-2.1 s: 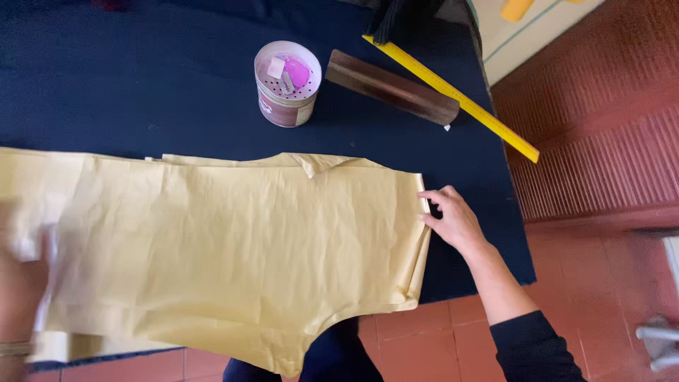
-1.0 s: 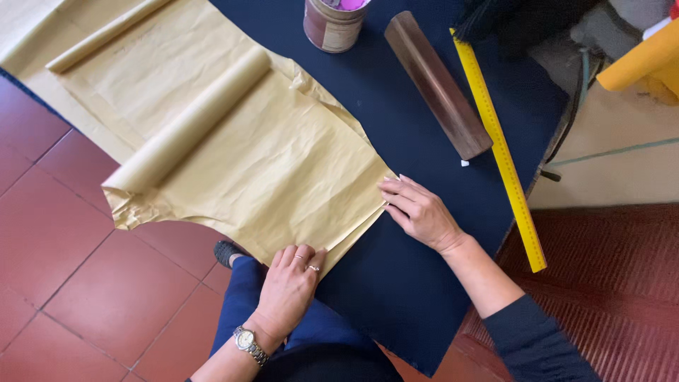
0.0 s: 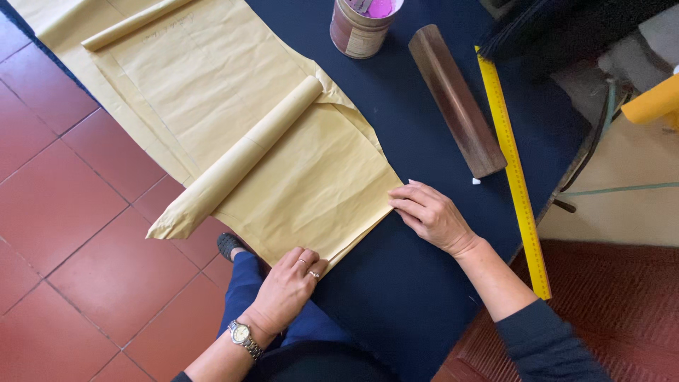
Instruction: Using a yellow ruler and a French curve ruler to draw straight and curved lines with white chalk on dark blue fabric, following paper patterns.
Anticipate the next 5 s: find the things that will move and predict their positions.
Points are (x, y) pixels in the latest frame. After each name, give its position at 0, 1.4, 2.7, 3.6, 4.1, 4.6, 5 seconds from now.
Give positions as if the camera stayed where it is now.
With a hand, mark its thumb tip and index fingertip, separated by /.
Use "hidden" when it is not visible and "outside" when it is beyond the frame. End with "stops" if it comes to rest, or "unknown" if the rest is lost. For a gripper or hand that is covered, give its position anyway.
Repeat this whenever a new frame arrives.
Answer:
tan paper trouser pattern: (297, 180) (287, 176) (270, 165) (248, 124) (219, 101) outside (151, 117)
left hand: (321, 271)/(323, 266) (320, 257)/(318, 246) (298, 207)/(287, 212) (227, 107)/(219, 128) (188, 87)/(173, 85) outside (136, 166)/(105, 155)
right hand: (397, 207)/(389, 201) (370, 208)/(360, 197) (321, 211)/(332, 184) (281, 126)/(309, 113) (250, 66)/(294, 81) outside (184, 170)/(227, 160)

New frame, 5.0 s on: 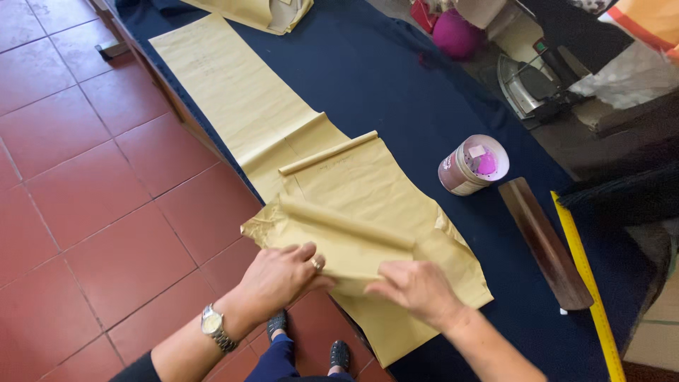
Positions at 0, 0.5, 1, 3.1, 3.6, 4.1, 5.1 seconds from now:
tan paper trouser pattern: (345, 246) (331, 294) (300, 219) hidden hidden hidden (285, 82)
left hand: (335, 285)/(308, 271) (320, 286)/(290, 273) (301, 177)/(291, 164) unknown
right hand: (366, 290)/(394, 285) (360, 290)/(387, 286) (372, 182)/(385, 181) unknown

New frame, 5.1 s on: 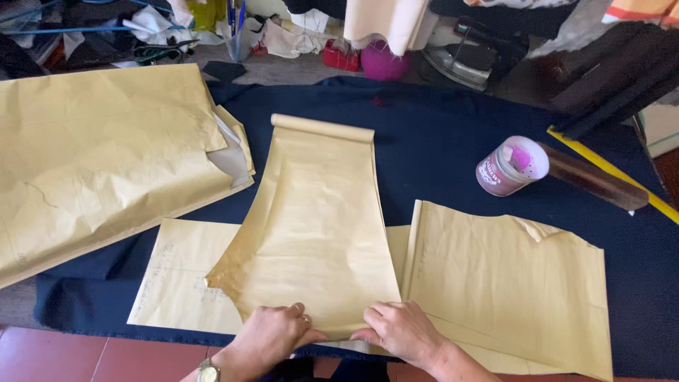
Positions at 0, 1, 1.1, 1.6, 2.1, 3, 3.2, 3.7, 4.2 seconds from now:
tan paper trouser pattern: (313, 233) (330, 301) (329, 296) (326, 259) (318, 253) (337, 247) (337, 246) (336, 254) (336, 253)
left hand: (324, 336)/(298, 329) (318, 301)/(290, 284) (314, 289)/(284, 286) (306, 249)/(277, 248) (305, 231)/(273, 246) (317, 234)/(291, 224) (317, 227)/(292, 222) (320, 237)/(293, 231) (323, 240)/(297, 229)
right hand: (350, 338)/(377, 327) (349, 297)/(375, 296) (350, 293)/(368, 287) (360, 259)/(384, 261) (362, 254)/(387, 252) (372, 246)/(396, 255) (371, 246)/(394, 254) (363, 254)/(383, 258) (363, 250)/(387, 260)

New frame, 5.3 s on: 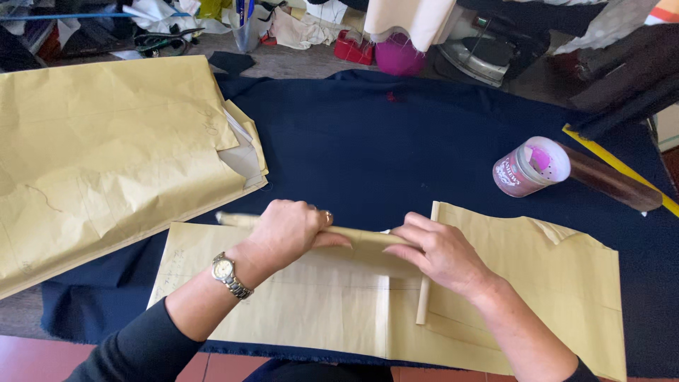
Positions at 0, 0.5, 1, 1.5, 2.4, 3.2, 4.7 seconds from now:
tan paper trouser pattern: (361, 244) (359, 244) (358, 238) (362, 241) (374, 237) (372, 216) (349, 196)
left hand: (345, 245)/(321, 231) (354, 246)/(336, 223) (350, 240)/(329, 216) (352, 246)/(330, 220) (367, 242)/(335, 226) (371, 203)/(333, 206) (346, 195)/(314, 190)
right hand: (385, 247)/(400, 249) (387, 246)/(405, 251) (386, 241)/(394, 238) (397, 237)/(415, 249) (394, 225)/(417, 244) (385, 223)/(404, 213) (360, 190)/(386, 187)

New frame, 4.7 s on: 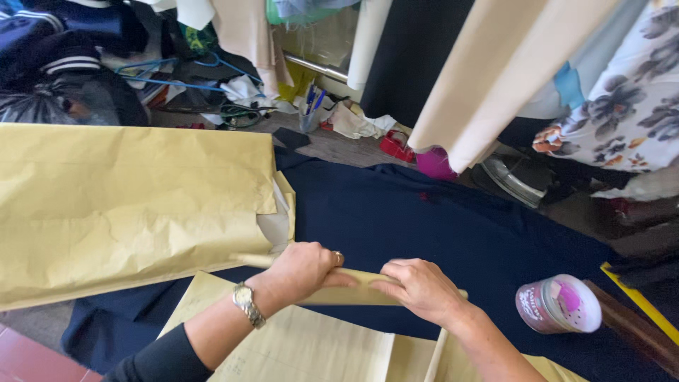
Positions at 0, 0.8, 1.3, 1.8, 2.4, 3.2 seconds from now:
tan paper trouser pattern: (359, 286) (340, 310) (316, 305) (268, 279) (271, 274) (299, 249)
left hand: (356, 285)/(328, 271) (341, 321)/(314, 301) (316, 311)/(285, 296) (263, 295)/(250, 269) (276, 282)/(259, 267) (293, 258)/(284, 241)
right hand: (371, 284)/(396, 287) (348, 307)/(372, 305) (326, 304)/(342, 294) (273, 284)/(301, 284) (282, 275)/(302, 272) (306, 251)/(321, 251)

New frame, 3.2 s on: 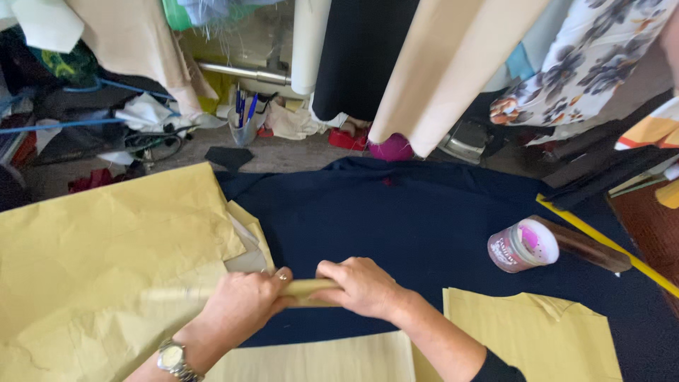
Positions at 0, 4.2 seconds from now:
right hand: (314, 293)/(329, 286) (256, 135)/(252, 126)

